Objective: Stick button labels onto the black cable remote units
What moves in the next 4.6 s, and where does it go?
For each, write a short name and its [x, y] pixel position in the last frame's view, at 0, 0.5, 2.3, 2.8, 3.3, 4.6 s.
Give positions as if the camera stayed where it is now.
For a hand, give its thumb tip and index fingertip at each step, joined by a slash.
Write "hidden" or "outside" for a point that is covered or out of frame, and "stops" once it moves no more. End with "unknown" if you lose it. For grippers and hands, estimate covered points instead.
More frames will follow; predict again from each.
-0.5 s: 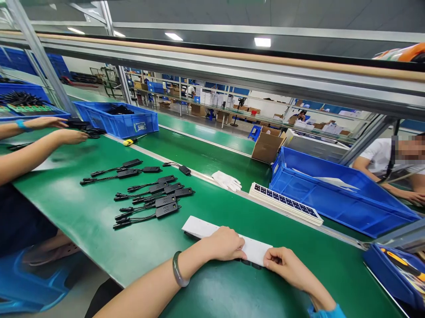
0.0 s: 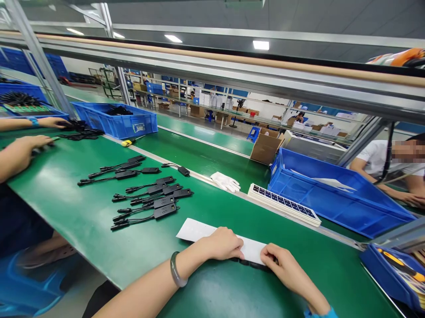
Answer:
white backing sheet of button labels: [227, 244] [229, 243] [243, 228] [260, 218] stops
black cable remote unit: [182, 193] [182, 193] [182, 193] [178, 195] [185, 176] [260, 254]
black button label: hidden hidden [277, 246] hidden hidden [261, 256]
black button label: hidden hidden [266, 239] [280, 223] stops
black button label: hidden hidden [256, 234] [271, 220] stops
black button label: hidden hidden [246, 228] [263, 218] stops
left hand: [244, 259]/[235, 253] [229, 249]/[228, 248] [213, 208]/[213, 191] [202, 202]/[201, 183] [191, 179]/[185, 168] [265, 278]/[262, 255]
right hand: [262, 252]/[265, 262] [262, 259]/[265, 263] [287, 238]/[280, 235] unknown

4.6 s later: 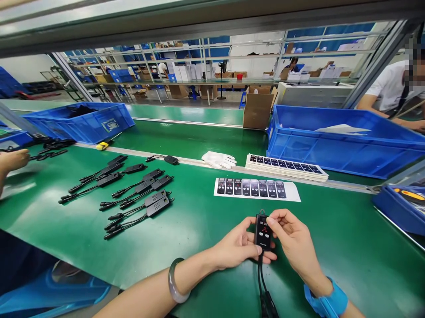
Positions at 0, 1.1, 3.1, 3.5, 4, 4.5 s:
white backing sheet of button labels: [256, 189] [256, 189] [240, 195] [238, 192] stops
black cable remote unit: [262, 231] [262, 232] [342, 213] stops
black cable remote unit: [158, 206] [158, 206] [158, 206] [165, 209] [213, 207] [255, 224]
black button label: [264, 231] [264, 233] [342, 212] stops
black button label: [281, 189] [281, 189] [284, 200] [266, 214] [267, 218] [275, 218]
black button label: [272, 189] [272, 189] [253, 195] stops
black button label: [263, 188] [263, 188] [244, 193] stops
left hand: [271, 252]/[266, 227] [267, 242]/[265, 228] [196, 198]/[198, 187] [164, 216]/[161, 207] [219, 212]/[213, 212] [264, 240]/[259, 221]
right hand: [268, 218]/[270, 221] [265, 219]/[265, 210] [296, 200]/[296, 197] [276, 212]/[277, 206] [278, 214]/[276, 209] [290, 213]/[287, 212]

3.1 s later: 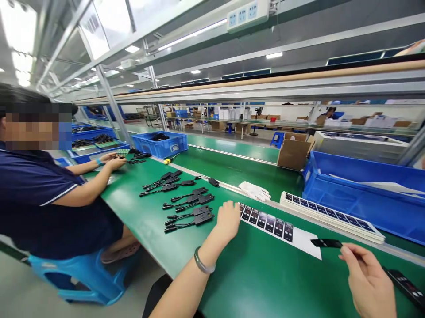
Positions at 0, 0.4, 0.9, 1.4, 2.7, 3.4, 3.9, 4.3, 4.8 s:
black cable remote unit: [203, 218] [207, 221] [251, 231] [295, 259] [305, 271] [307, 272] [308, 274] [307, 274] [298, 260]
black button label: [326, 243] [306, 250] [306, 253] [315, 256] [307, 271] [308, 273] [308, 276] [307, 278] [296, 261]
left hand: [234, 219]/[237, 209] [206, 227]/[205, 219] [256, 237]/[249, 237] [304, 279]/[296, 259] [312, 296]/[308, 269] [314, 293]/[309, 271] [314, 294]/[311, 272] [317, 296]/[311, 274] [294, 255]/[298, 258]
right hand: [340, 248]/[341, 248] [318, 254]/[318, 250] [320, 256]/[317, 252] [333, 257]/[330, 258] [312, 258]/[310, 265] [311, 258]/[310, 264] [311, 260]/[309, 265] [310, 261]/[312, 254] [290, 277]/[291, 244]

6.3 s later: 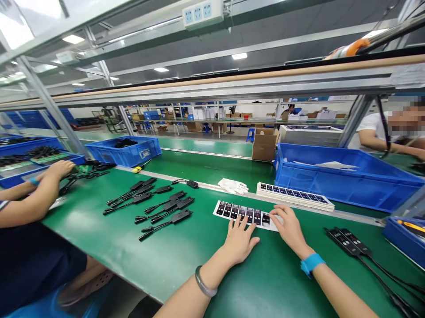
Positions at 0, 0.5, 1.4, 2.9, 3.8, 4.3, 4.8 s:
black cable remote unit: [181, 216] [182, 220] [271, 243] [277, 249] [271, 236] [343, 250] [340, 245]
black button label: [266, 219] [278, 230] [279, 245] [278, 251] [271, 236] [343, 249] [340, 244]
left hand: [259, 239]/[258, 224] [188, 215]/[188, 209] [278, 261]/[272, 245] [284, 267]/[274, 254] [268, 235]/[266, 232] [247, 233]/[248, 221] [246, 228]/[248, 221]
right hand: [273, 214]/[271, 216] [290, 231]/[289, 230] [284, 235]/[286, 242] [277, 239]/[283, 229] [268, 245]/[267, 225] [306, 231]/[299, 221] [262, 214]/[262, 216]

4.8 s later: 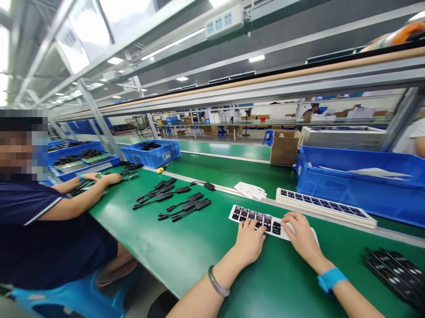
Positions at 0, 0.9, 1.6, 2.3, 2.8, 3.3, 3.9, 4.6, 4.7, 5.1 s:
black cable remote unit: [203, 203] [249, 213] [301, 263] [302, 262] [302, 263] [303, 263] [304, 265] [293, 257] [291, 255] [290, 255]
black button label: [276, 227] [301, 250] [304, 264] [303, 263] [304, 265] [303, 265] [304, 268] [292, 258] [290, 255] [289, 253]
left hand: [264, 236]/[266, 228] [254, 216]/[248, 214] [307, 289]/[302, 260] [309, 290]/[302, 260] [309, 286]/[304, 261] [309, 286]/[305, 262] [310, 288]/[305, 263] [288, 249]/[292, 254] [290, 249]/[291, 252] [294, 252]/[291, 251]
right hand: [283, 222]/[282, 224] [315, 248]/[314, 251] [307, 249]/[309, 255] [307, 249]/[309, 256] [305, 250]/[308, 257] [305, 250]/[307, 256] [305, 251]/[308, 259] [289, 275]/[289, 237] [293, 261]/[287, 238] [294, 253]/[284, 239]

